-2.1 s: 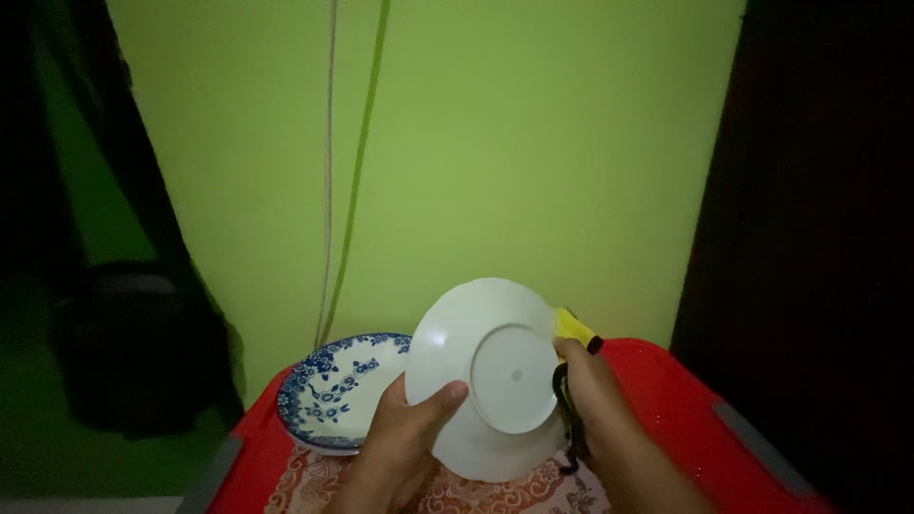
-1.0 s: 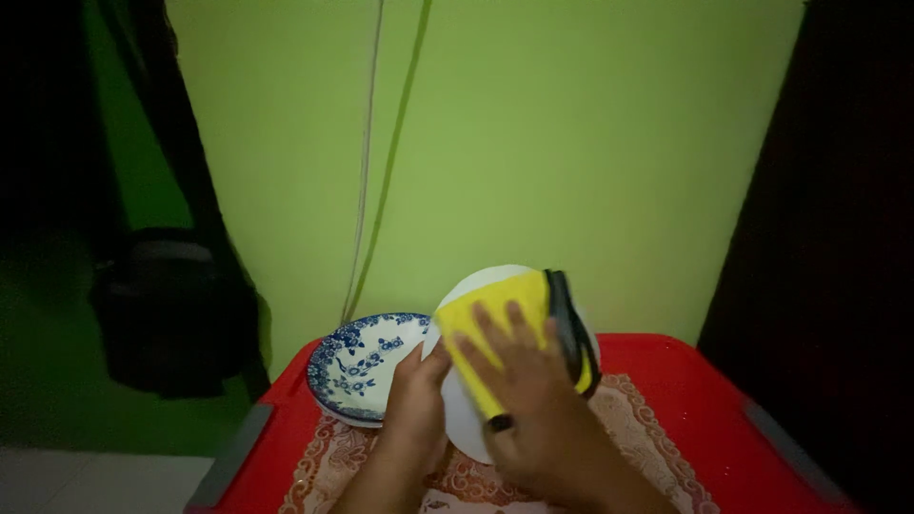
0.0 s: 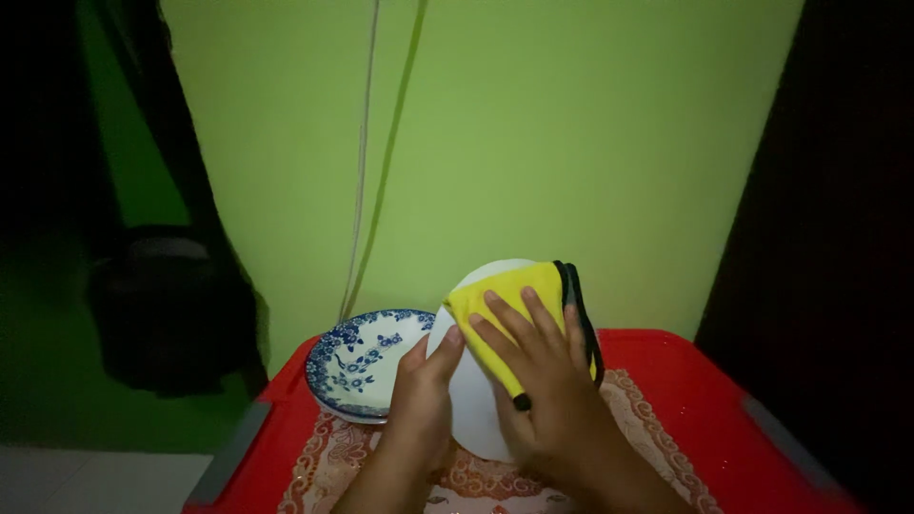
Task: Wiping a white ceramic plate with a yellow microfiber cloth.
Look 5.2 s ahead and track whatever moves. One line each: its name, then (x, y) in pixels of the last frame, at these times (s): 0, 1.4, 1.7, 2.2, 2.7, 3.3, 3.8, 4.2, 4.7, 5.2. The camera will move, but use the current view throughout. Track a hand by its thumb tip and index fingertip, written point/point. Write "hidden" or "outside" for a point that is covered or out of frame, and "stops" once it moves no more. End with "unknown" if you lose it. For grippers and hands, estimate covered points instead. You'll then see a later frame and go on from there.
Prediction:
yellow microfiber cloth: (520, 320) (556, 302) (544, 301) (549, 303) (582, 294) (562, 298) (533, 312) (581, 292) (560, 297) (537, 310)
left hand: (451, 334)/(471, 327) (469, 335)/(478, 336) stops
right hand: (498, 389)/(473, 326) (526, 347)/(526, 289) (516, 355)/(506, 299) (537, 365)/(516, 303) (576, 317)/(584, 272) (543, 335)/(537, 287) (508, 375)/(487, 317) (567, 320)/(572, 269) (542, 333)/(538, 276) (509, 372)/(492, 314)

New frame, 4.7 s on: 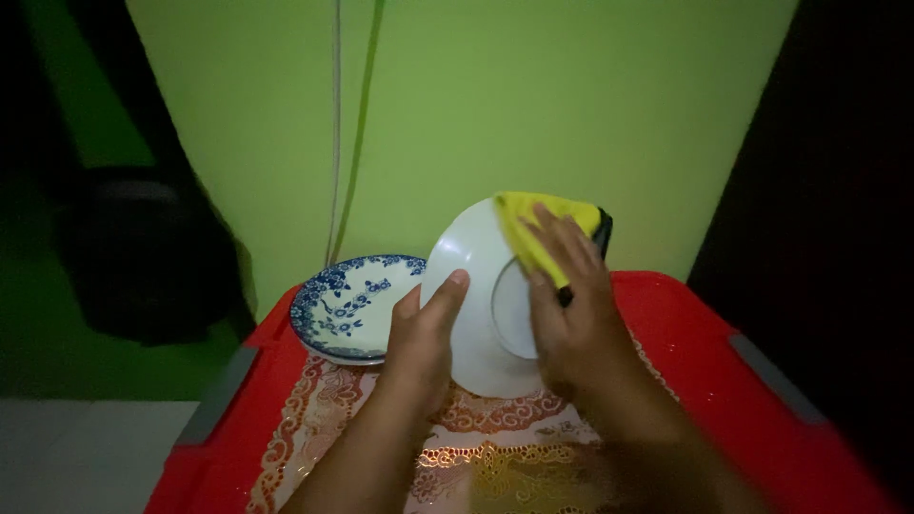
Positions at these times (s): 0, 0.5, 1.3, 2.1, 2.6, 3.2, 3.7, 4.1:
yellow microfiber cloth: (551, 237) (527, 251) (524, 251) (526, 248) (526, 251) (559, 239) (564, 237) (516, 258)
right hand: (532, 274)/(528, 217) (498, 315)/(481, 256) (497, 323)/(477, 263) (496, 311)/(479, 252) (503, 320)/(484, 256) (534, 289)/(533, 230) (554, 269)/(565, 214) (507, 338)/(464, 275)

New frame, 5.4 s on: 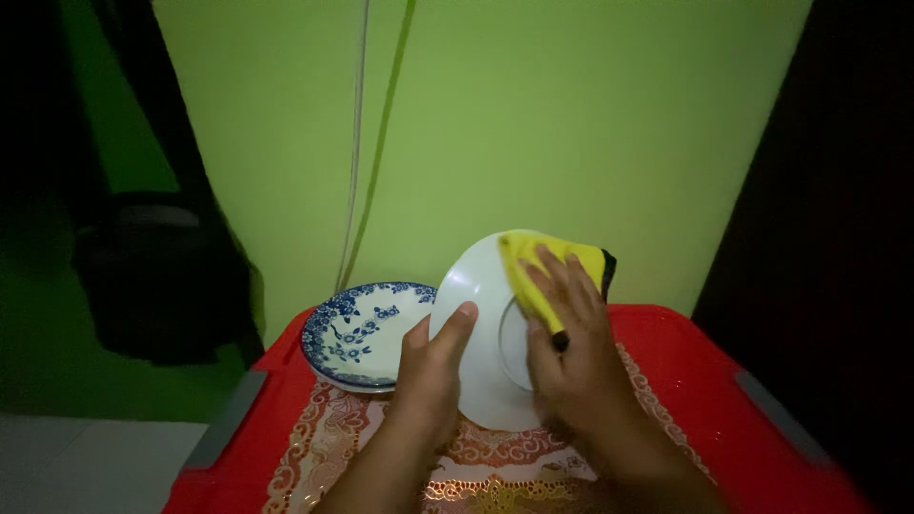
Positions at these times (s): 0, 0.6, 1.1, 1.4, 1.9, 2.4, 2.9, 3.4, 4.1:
yellow microfiber cloth: (556, 278) (568, 268) (569, 270) (539, 288) (573, 269) (546, 278) (528, 288) (571, 273) (565, 270)
left hand: (462, 311)/(466, 311) (465, 311)/(447, 316) (460, 312)/(468, 312) (463, 312)/(474, 315) (463, 312)/(447, 317) (461, 311)/(469, 312) (463, 310)/(477, 310) (458, 311)/(464, 317) (464, 311)/(471, 311)
right hand: (528, 321)/(521, 273) (544, 311)/(544, 255) (545, 304)/(545, 259) (503, 344)/(492, 287) (557, 303)/(556, 253) (521, 317)/(511, 276) (500, 345)/(488, 293) (555, 303)/(560, 257) (552, 300)/(547, 253)

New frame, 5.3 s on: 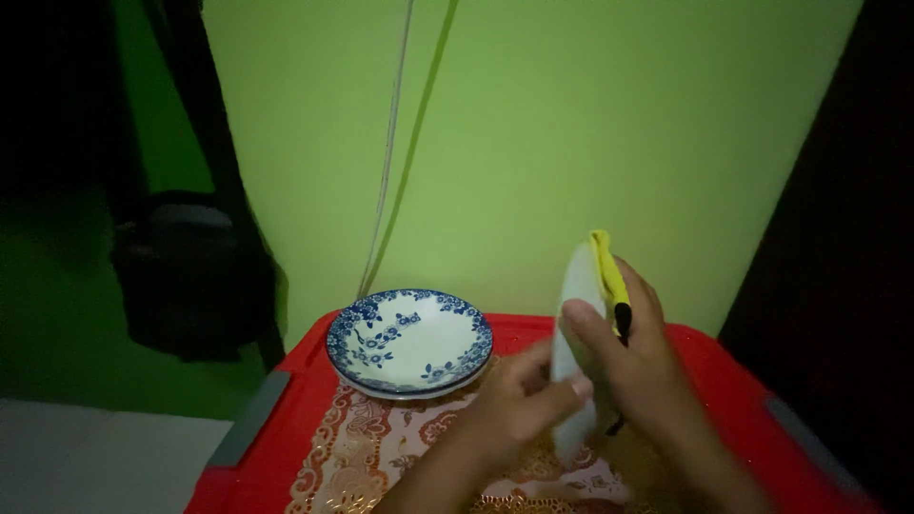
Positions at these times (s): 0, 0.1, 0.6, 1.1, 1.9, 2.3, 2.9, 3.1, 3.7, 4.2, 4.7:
white ceramic plate: (580, 350) (599, 351) (622, 356) (594, 339) (559, 345) (530, 350) (542, 350) (546, 359) (557, 357) (544, 351) (547, 351)
yellow microfiber cloth: (610, 281) (616, 284) (663, 274) (665, 273) (648, 260) (579, 303) (563, 326) (540, 343) (584, 305) (558, 310) (567, 301)
left hand: (575, 392)/(587, 361) (590, 406)/(609, 389) (556, 356)/(569, 328) (510, 327)/(490, 281) (497, 327)/(511, 283) (474, 326)/(477, 303) (471, 315)/(491, 331) (473, 320)/(494, 322) (494, 355)/(508, 310) (484, 343)/(499, 305) (487, 348)/(502, 307)
right hand: (580, 314)/(604, 264) (572, 319)/(609, 255) (665, 322)/(648, 274) (648, 305)/(657, 270) (646, 312)/(679, 238) (526, 354)/(529, 289) (540, 360)/(519, 299) (513, 378)/(493, 325) (527, 345)/(551, 277) (528, 360)/(529, 296) (539, 362)/(532, 286)

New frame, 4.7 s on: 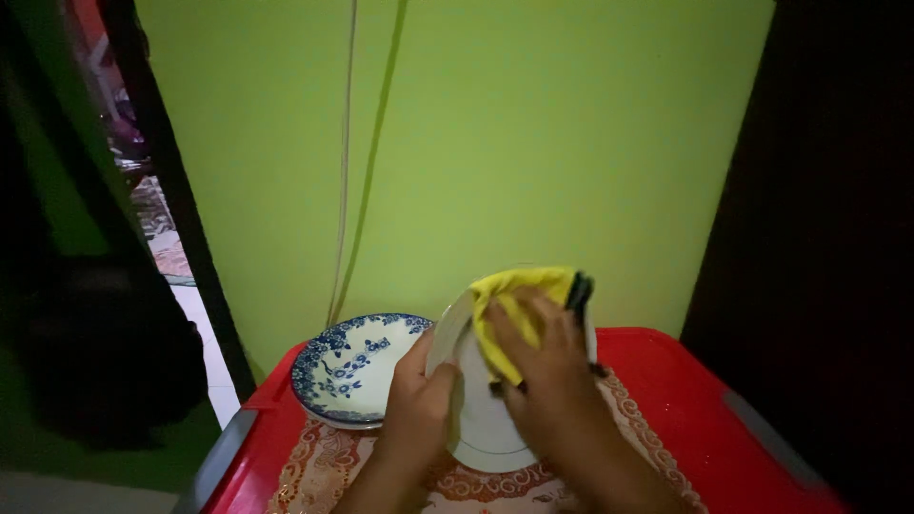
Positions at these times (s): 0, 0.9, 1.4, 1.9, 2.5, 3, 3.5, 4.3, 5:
white ceramic plate: (510, 370) (515, 379) (510, 383) (509, 378) (513, 380) (512, 381) (514, 379) (509, 396) (518, 401)
yellow microfiber cloth: (526, 317) (565, 308) (561, 310) (562, 305) (566, 310) (566, 313) (570, 307) (553, 323) (561, 327)
green door: (64, 243) (64, 243) (16, 326) (45, 333) (83, 271) (134, 238) (83, 238) stops
left hand: (450, 373)/(463, 329) (293, 305)/(310, 272) (47, 239)/(35, 240) (37, 226)/(1, 212) (144, 226)/(106, 203) (158, 218)/(141, 230) (368, 234)/(367, 169) (436, 417)/(452, 362) (444, 412)/(458, 368)
right hand: (505, 381)/(490, 306) (568, 345)/(568, 269) (568, 348)/(568, 273) (566, 347)/(565, 269) (568, 349)/(565, 279) (570, 351)/(568, 277) (578, 351)/(574, 273) (562, 374)/(552, 286) (545, 383)/(514, 316)

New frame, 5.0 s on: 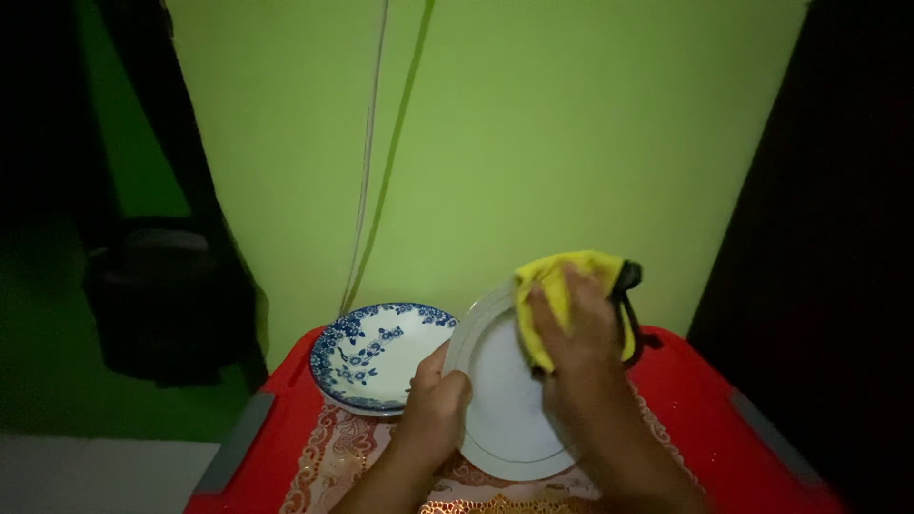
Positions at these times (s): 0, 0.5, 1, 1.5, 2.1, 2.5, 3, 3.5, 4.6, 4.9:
yellow microfiber cloth: (574, 307) (502, 348) (494, 355) (529, 340) (541, 327) (542, 327) (498, 358) (517, 338) (556, 315) (522, 338)
right hand: (556, 360)/(530, 294) (510, 386)/(464, 340) (499, 408)/(463, 334) (513, 384)/(503, 303) (521, 369)/(520, 292) (530, 372)/(521, 289) (506, 409)/(471, 325) (508, 386)/(495, 313) (532, 362)/(539, 276) (502, 385)/(505, 296)

